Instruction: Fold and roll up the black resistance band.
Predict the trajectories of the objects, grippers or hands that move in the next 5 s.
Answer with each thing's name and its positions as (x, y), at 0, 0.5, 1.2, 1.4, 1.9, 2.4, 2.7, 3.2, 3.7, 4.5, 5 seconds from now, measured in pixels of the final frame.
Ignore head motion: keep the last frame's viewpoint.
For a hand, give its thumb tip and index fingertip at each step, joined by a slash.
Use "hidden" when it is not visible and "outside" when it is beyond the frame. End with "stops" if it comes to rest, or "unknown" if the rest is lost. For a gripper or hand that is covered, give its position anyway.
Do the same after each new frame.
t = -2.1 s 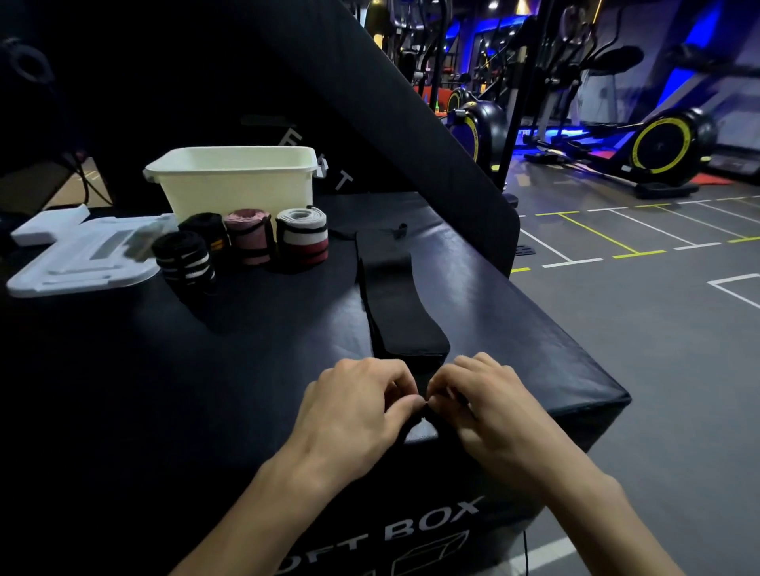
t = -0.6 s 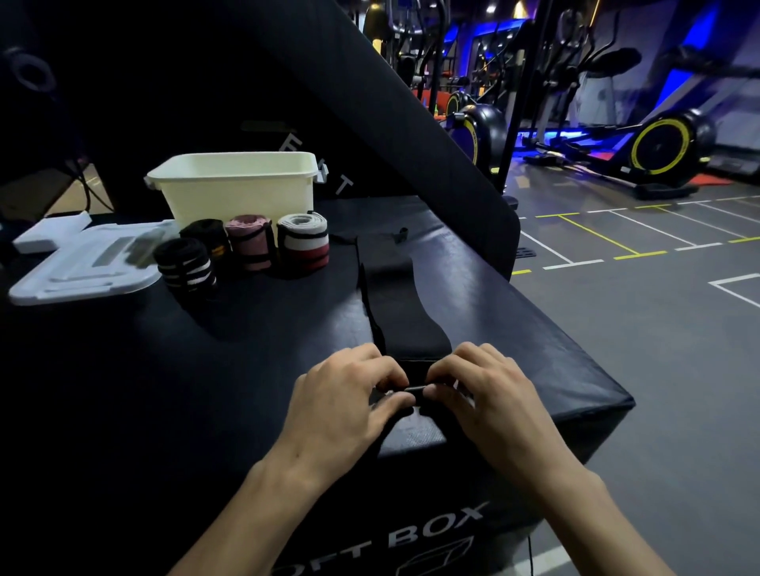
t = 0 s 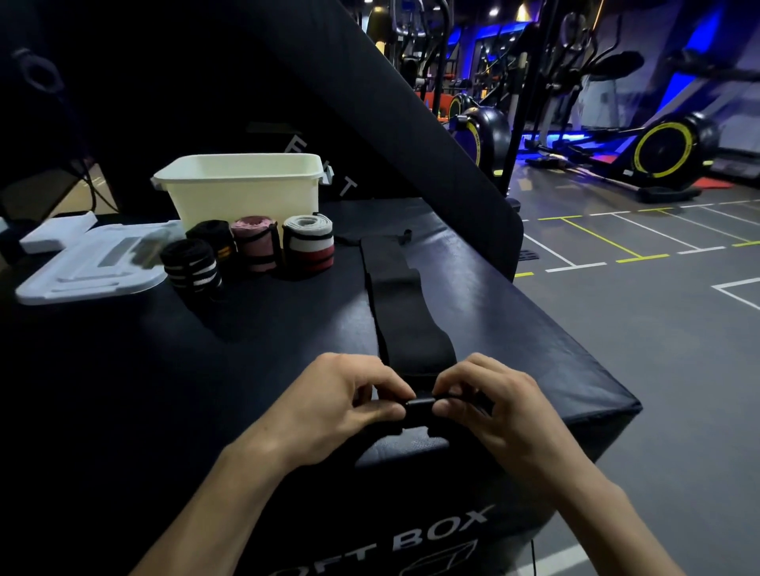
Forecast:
black resistance band: (408, 329) (409, 330) (408, 329) (408, 329) (407, 327) (407, 326) (408, 323) (418, 346) (417, 350) (413, 346) (411, 344)
left hand: (405, 412)/(412, 402) (409, 411)/(410, 401) (416, 398)/(411, 407) (417, 395)/(411, 406) (429, 406)/(420, 381) (421, 376)/(411, 376) (420, 368)/(424, 350) (417, 356)/(420, 328) (417, 302)/(397, 303) (417, 294)/(428, 287) (431, 312)/(426, 290)
right hand: (432, 405)/(439, 398) (430, 408)/(440, 400) (439, 390)/(442, 397) (428, 418)/(427, 386) (428, 394)/(423, 387) (429, 393)/(424, 370) (428, 373)/(425, 377) (434, 382)/(437, 407) (438, 382)/(426, 391) (428, 368)/(435, 390) (421, 362)/(429, 369)

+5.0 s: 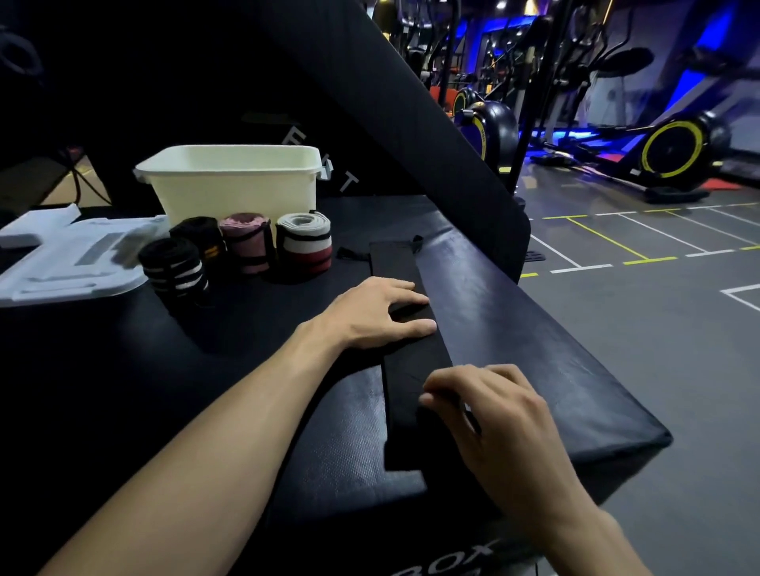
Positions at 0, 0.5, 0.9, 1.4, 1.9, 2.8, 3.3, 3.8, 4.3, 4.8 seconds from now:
black resistance band: (414, 362) (414, 357) (410, 365) (400, 364) (401, 362) (393, 360) (391, 358) (397, 366) (386, 362) (387, 360)
left hand: (436, 325)/(432, 299) (429, 312)/(427, 297) (430, 331)/(430, 307) (430, 328)/(426, 305) (416, 308)/(424, 297) (420, 326)/(419, 303) (416, 320)/(416, 298) (417, 334)/(421, 311) (411, 329)/(415, 311) (410, 323)/(419, 308)
right hand: (427, 390)/(435, 396) (415, 421)/(421, 394) (410, 426)/(420, 399) (410, 369)/(405, 371) (398, 417)/(403, 377) (403, 357)/(404, 369) (385, 359)/(405, 363) (389, 396)/(392, 351) (392, 353)/(391, 366) (391, 343)/(394, 346)

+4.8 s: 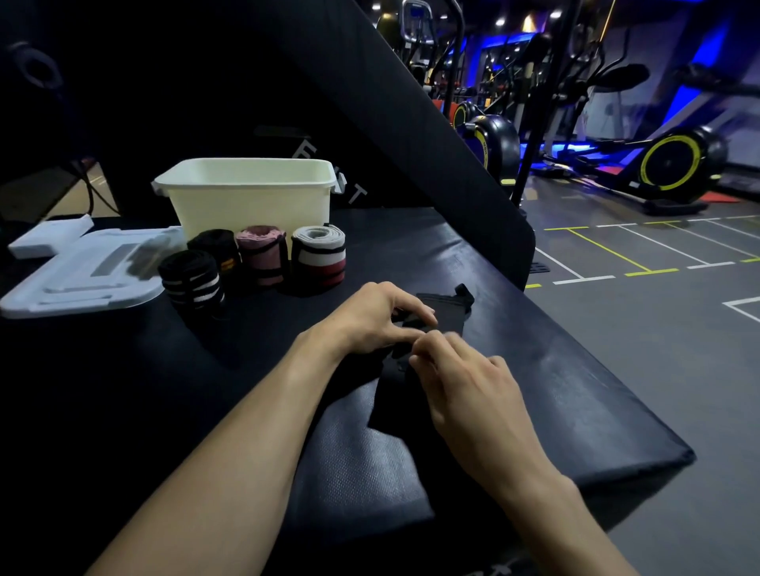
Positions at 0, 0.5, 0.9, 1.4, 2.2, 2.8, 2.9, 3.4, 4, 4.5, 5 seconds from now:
black resistance band: (407, 374) (413, 374) (405, 382) (408, 366) (422, 352) (429, 338) (429, 336) (465, 320) (512, 338) (499, 348) (529, 342)
left hand: (428, 337)/(437, 322) (417, 334)/(429, 326) (416, 347)/(426, 325) (409, 336)/(423, 325) (408, 331)/(418, 323) (396, 329)/(414, 321) (390, 332)/(416, 323) (433, 334)/(441, 309) (518, 332)/(498, 303) (503, 327)/(498, 309) (499, 325)/(502, 298)
right hand: (415, 358)/(417, 361) (399, 413)/(409, 358) (388, 408)/(406, 377) (419, 348)/(414, 354) (403, 388)/(424, 327) (411, 372)/(435, 315) (414, 368)/(436, 312) (452, 334)/(474, 317) (521, 341)/(507, 344) (510, 348)/(489, 331) (552, 327)/(477, 320)

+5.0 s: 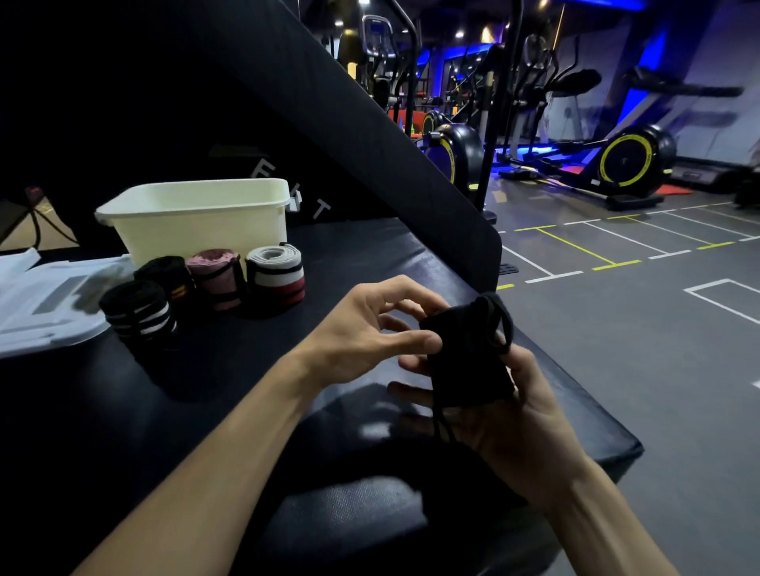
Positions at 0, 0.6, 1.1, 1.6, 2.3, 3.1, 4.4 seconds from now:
black resistance band: (469, 353) (494, 336) (491, 339) (487, 342) (465, 341) (450, 332) (457, 354)
left hand: (440, 339)/(444, 310) (462, 343)/(435, 307) (442, 317)/(423, 296) (425, 298)/(425, 293) (426, 304)/(426, 327) (423, 285)/(421, 307) (428, 316)/(426, 346)
right hand: (485, 338)/(423, 334) (470, 334)/(504, 319) (468, 338)/(504, 318) (461, 344)/(499, 324) (467, 331)/(449, 332) (474, 337)/(473, 322) (453, 398)/(459, 327)

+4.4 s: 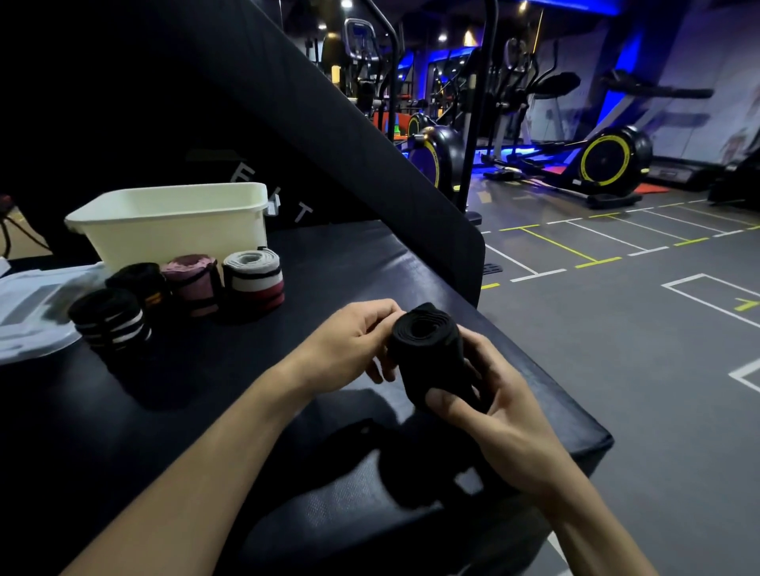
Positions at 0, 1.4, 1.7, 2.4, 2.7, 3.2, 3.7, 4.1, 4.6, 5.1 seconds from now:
black resistance band: (430, 354) (406, 339) (408, 345) (411, 320) (412, 319) (419, 331) (404, 313) (408, 316) (413, 330) (401, 343)
left hand: (402, 317)/(401, 347) (396, 367)/(410, 301) (401, 373)/(418, 312) (418, 326)/(396, 299) (415, 322)/(401, 297) (431, 324)/(419, 311) (402, 288)/(406, 294) (407, 291)/(409, 299) (405, 298)/(440, 319) (404, 310)/(435, 342)
right hand: (425, 398)/(431, 327) (487, 349)/(474, 347) (510, 340)/(508, 341) (470, 332)/(470, 342) (456, 336)/(457, 343) (468, 339)/(470, 349) (463, 334)/(461, 348) (445, 333)/(437, 353) (446, 337)/(435, 340) (440, 331)/(433, 348)

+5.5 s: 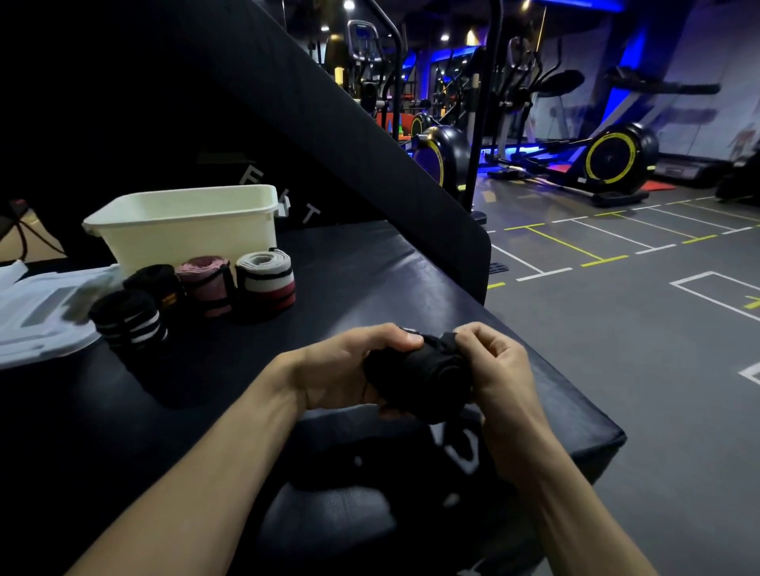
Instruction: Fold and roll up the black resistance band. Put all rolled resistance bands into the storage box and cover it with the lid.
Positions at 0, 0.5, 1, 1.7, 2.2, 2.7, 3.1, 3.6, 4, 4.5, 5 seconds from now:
black resistance band: (420, 375) (397, 321) (406, 323) (392, 313) (382, 320) (201, 297) (199, 313) (203, 313) (203, 313) (203, 313) (193, 308)
white plastic storage box: (189, 233) (189, 233) (189, 233) (189, 233) (189, 233) (189, 233) (189, 233) (194, 227) (169, 205) outside outside
left hand: (428, 349)/(442, 367) (393, 291)/(425, 318) (420, 337)/(417, 274) (413, 311)/(398, 287) (401, 316)/(386, 301) (229, 293)/(190, 268) (219, 305)/(184, 282) (105, 243)/(117, 205) (79, 209)/(89, 210) outside outside
right hand: (443, 334)/(445, 357) (441, 349)/(433, 339) (445, 326)/(438, 324) (402, 335)/(381, 329) (379, 348)/(385, 306) (339, 402)/(333, 371) (331, 408)/(328, 392) (227, 386)/(228, 381) (230, 387)/(233, 377) (230, 313)/(219, 283) (175, 317)/(179, 285)

